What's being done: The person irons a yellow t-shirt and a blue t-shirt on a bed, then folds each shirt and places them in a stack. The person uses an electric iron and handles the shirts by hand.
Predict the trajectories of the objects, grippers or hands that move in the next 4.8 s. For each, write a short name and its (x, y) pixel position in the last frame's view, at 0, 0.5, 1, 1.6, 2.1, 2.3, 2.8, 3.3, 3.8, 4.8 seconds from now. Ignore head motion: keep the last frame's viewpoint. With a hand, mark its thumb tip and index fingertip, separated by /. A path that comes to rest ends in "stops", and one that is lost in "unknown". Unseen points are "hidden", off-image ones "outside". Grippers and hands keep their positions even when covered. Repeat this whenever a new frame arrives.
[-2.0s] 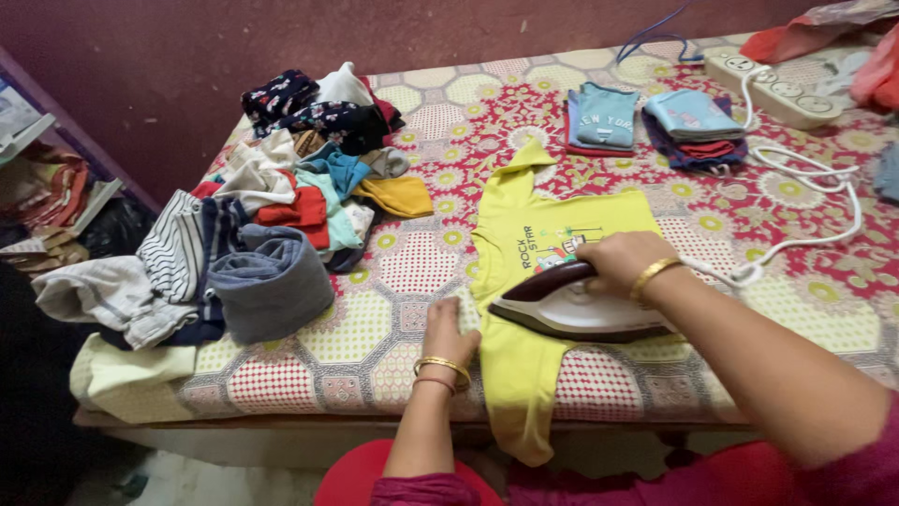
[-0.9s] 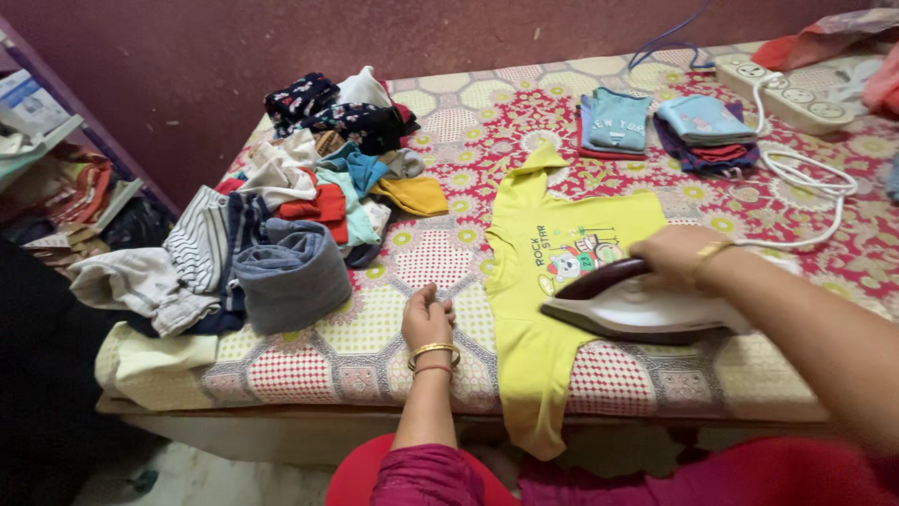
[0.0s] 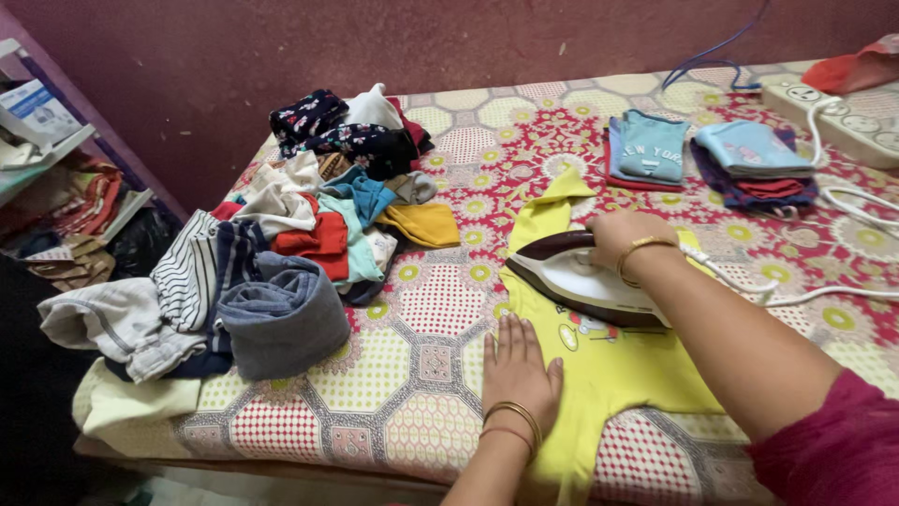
white and maroon electric iron: (597, 278) (556, 274) (647, 343) (757, 259) (617, 236) (661, 235) (661, 238) (652, 285) (699, 409) outside
left hand: (557, 359)/(522, 319) (552, 358)/(512, 311) (553, 341)/(514, 298) (558, 363)/(541, 320) (558, 363)/(542, 319) (557, 363)/(542, 319) (560, 364)/(540, 317) (542, 356)/(523, 316) (534, 363)/(505, 325) (529, 375)/(503, 341)
right hand: (596, 258)/(594, 242) (551, 254)/(568, 238) (639, 316)/(653, 299) (765, 238)/(763, 218) (621, 223)/(615, 199) (665, 224)/(662, 198) (671, 226)/(669, 204) (651, 272)/(645, 254) (704, 397)/(704, 372) (791, 353)/(797, 336)

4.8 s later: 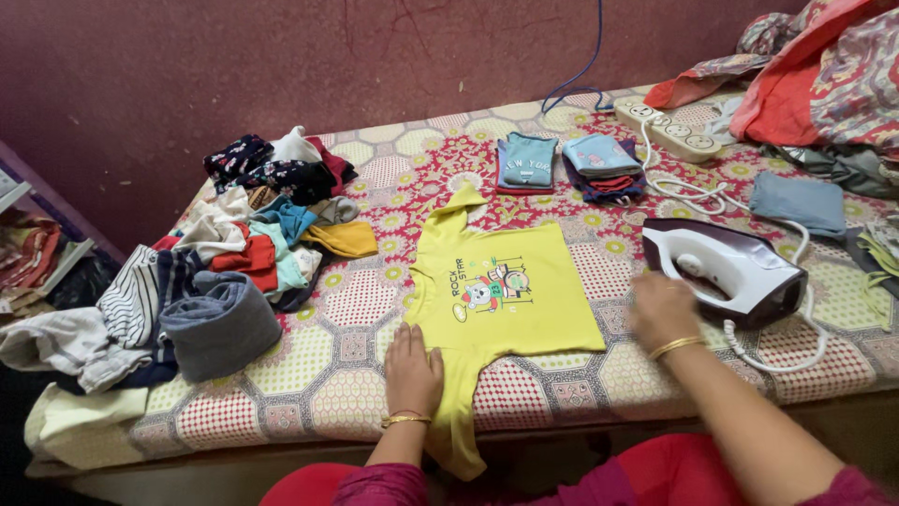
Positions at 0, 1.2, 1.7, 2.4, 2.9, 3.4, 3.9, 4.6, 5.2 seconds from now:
white and maroon electric iron: (728, 271) (728, 271) (728, 271) (728, 271) (728, 271) (728, 271) (728, 271) (622, 292) (529, 332)
yellow long-sleeved printed t-shirt: (499, 291) (503, 259) (506, 319) (506, 303) (503, 301) (501, 312) (491, 294) stops
left hand: (435, 349)/(413, 326) (334, 212)/(335, 202) (421, 239)/(427, 236) (440, 270)/(432, 282) (433, 249)/(427, 242) (405, 269)/(400, 264) (409, 319)/(393, 326) (426, 355)/(412, 338) (423, 372)/(418, 334)
right hand: (629, 303)/(633, 290) (661, 185)/(661, 168) (599, 245)/(588, 239) (556, 236)/(564, 239) (533, 263)/(533, 259) (534, 259)/(549, 231) (588, 327)/(598, 295) (625, 281)/(634, 259) (527, 300)/(531, 290)

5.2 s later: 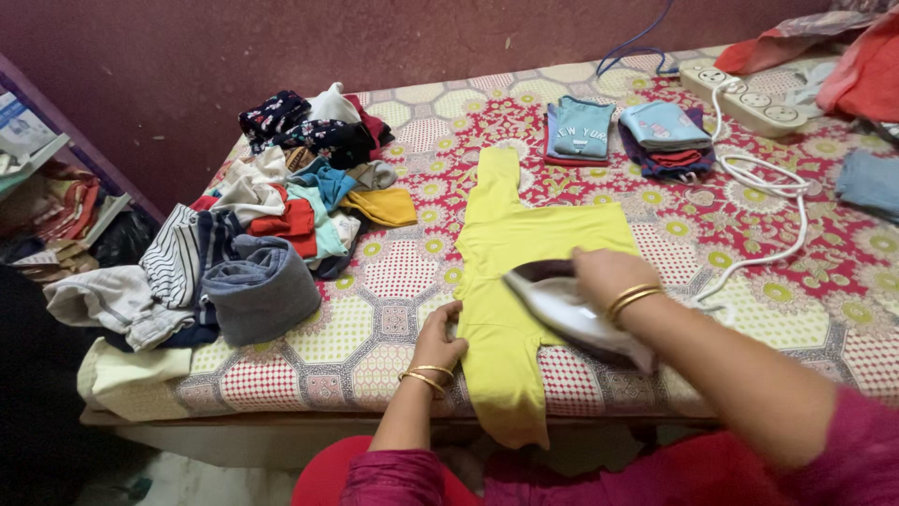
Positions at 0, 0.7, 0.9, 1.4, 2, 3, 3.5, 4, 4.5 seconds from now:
white and maroon electric iron: (582, 309) (606, 312) (554, 301) (496, 294) (646, 322) (500, 229) (579, 298) (656, 219) (566, 201)
left hand: (462, 342)/(458, 304) (467, 338)/(460, 295) (452, 320)/(433, 285) (411, 304)/(404, 286) (474, 305)/(473, 283) (497, 317)/(464, 283) (491, 298)/(465, 263) (502, 307)/(485, 274) (504, 307)/(484, 272)
right hand: (582, 276)/(585, 265) (605, 300)/(607, 280) (552, 287)/(559, 268) (504, 276)/(507, 261) (658, 303)/(653, 288) (500, 219)/(510, 202) (586, 268)/(587, 262) (677, 195)/(673, 186) (577, 191)/(571, 173)

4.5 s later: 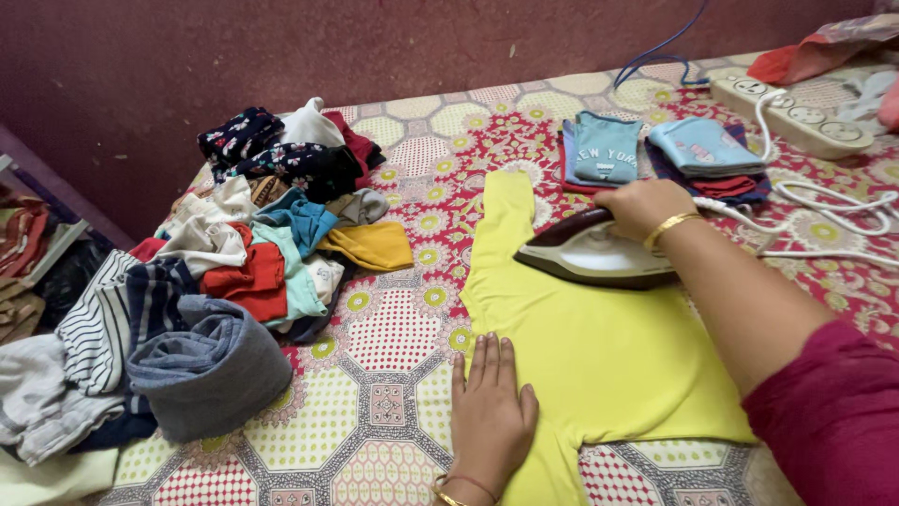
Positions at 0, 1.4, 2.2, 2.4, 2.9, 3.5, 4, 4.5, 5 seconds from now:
white and maroon electric iron: (601, 250) (855, 326) (888, 332) stops
yellow long-sleeved printed t-shirt: (597, 340) (597, 340) (591, 344) (592, 344) (571, 305) (579, 343) (592, 389) (592, 389) (580, 383)
left hand: (528, 388)/(500, 339) (502, 448)/(468, 404) (522, 500)/(518, 464) (517, 458)/(526, 460) (462, 306)/(450, 298) (487, 392)/(478, 381) (603, 444)/(570, 391) (476, 439)/(453, 407) (487, 444)/(461, 412)
right hand: (610, 233)/(602, 210) outside/(896, 288) (700, 431)/(699, 401) (720, 397)/(716, 383) (693, 326)/(693, 301) (704, 376)/(694, 366) (611, 468)/(609, 409) (613, 385)/(607, 349) (557, 284)/(559, 275)

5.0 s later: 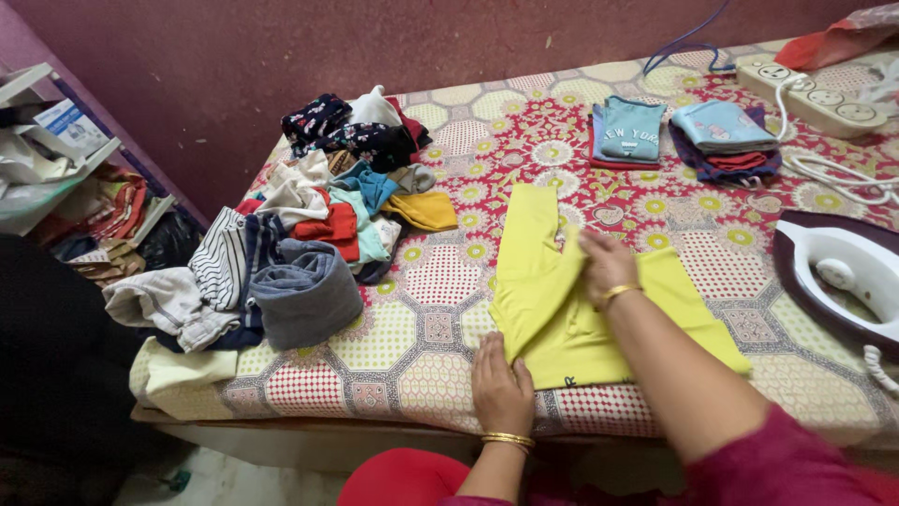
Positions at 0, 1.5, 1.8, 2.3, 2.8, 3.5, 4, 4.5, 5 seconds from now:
yellow long-sleeved printed t-shirt: (597, 320) (609, 318) (609, 318) (597, 321) (608, 332) (608, 344) (598, 339) (593, 338) (618, 350)
left hand: (517, 360)/(496, 334) (618, 353)/(604, 316) (547, 308)/(517, 279) (505, 283)/(488, 279) (503, 305)/(493, 297) (509, 345)/(499, 331) (512, 348)/(499, 329) (511, 346)/(500, 331) (510, 330)/(514, 325)
right hand: (581, 239)/(583, 233) (668, 342)/(657, 312) (625, 320)/(633, 283) (650, 266)/(661, 251) (710, 305)/(708, 292) (693, 309)/(685, 300) (520, 254)/(523, 226) (593, 257)/(593, 238) (698, 377)/(680, 352)

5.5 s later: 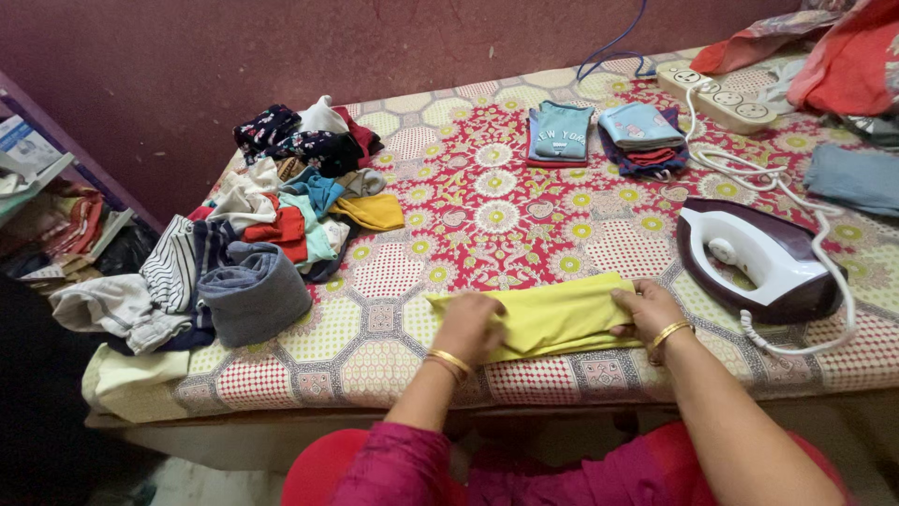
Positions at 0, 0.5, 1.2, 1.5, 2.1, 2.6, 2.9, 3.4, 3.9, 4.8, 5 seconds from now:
white and maroon electric iron: (759, 259) (759, 259) (759, 259) (759, 259) (759, 259) (759, 259) (759, 259) (760, 259) (560, 313) (689, 287) (790, 254)
left hand: (505, 334)/(505, 318) (517, 308)/(507, 307) (517, 323)/(511, 318) (514, 329)/(510, 324) (525, 311)/(524, 295) (496, 326)/(466, 295) (470, 317)/(437, 296) (478, 334)/(453, 301) (464, 336)/(437, 302) stops
right hand: (615, 291)/(616, 293) (580, 321)/(580, 314) (537, 356)/(545, 344) (593, 319)/(590, 309) (540, 339)/(531, 310) (596, 308)/(626, 279) (602, 314)/(635, 294) (703, 268)/(708, 265) (542, 300)/(554, 281) (697, 256)/(699, 253) (730, 250)/(735, 251)

